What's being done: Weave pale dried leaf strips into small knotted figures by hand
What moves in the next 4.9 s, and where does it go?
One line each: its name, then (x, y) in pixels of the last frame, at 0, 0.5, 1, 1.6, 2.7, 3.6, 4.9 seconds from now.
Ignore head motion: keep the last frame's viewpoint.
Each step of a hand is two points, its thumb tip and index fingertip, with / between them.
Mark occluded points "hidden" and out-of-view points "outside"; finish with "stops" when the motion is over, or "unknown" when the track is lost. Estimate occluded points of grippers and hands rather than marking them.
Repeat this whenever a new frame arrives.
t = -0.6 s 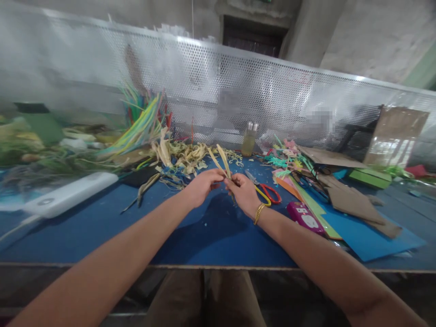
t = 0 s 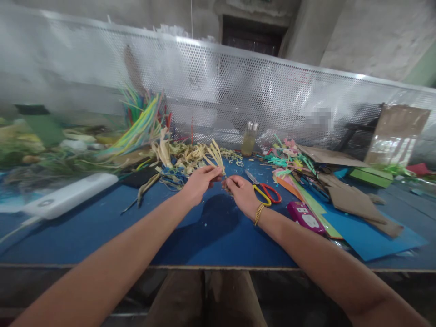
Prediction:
left hand: (224, 170)/(223, 173) (226, 175)/(228, 174) (229, 180)/(229, 182) (228, 177)/(226, 178) (225, 175)/(229, 172) (227, 176)/(229, 175) (227, 181)/(226, 182)
right hand: (227, 180)/(223, 185) (231, 178)/(231, 172) (231, 176)/(233, 177) (228, 178)/(229, 178) (231, 176)/(229, 176) (231, 175)/(230, 177) (231, 176)/(228, 180)

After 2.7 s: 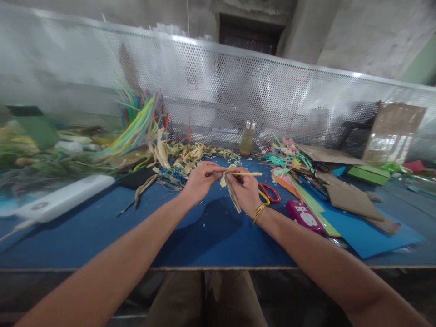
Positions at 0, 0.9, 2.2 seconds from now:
left hand: (223, 175)/(227, 172) (225, 176)/(227, 175) (225, 181)/(224, 182)

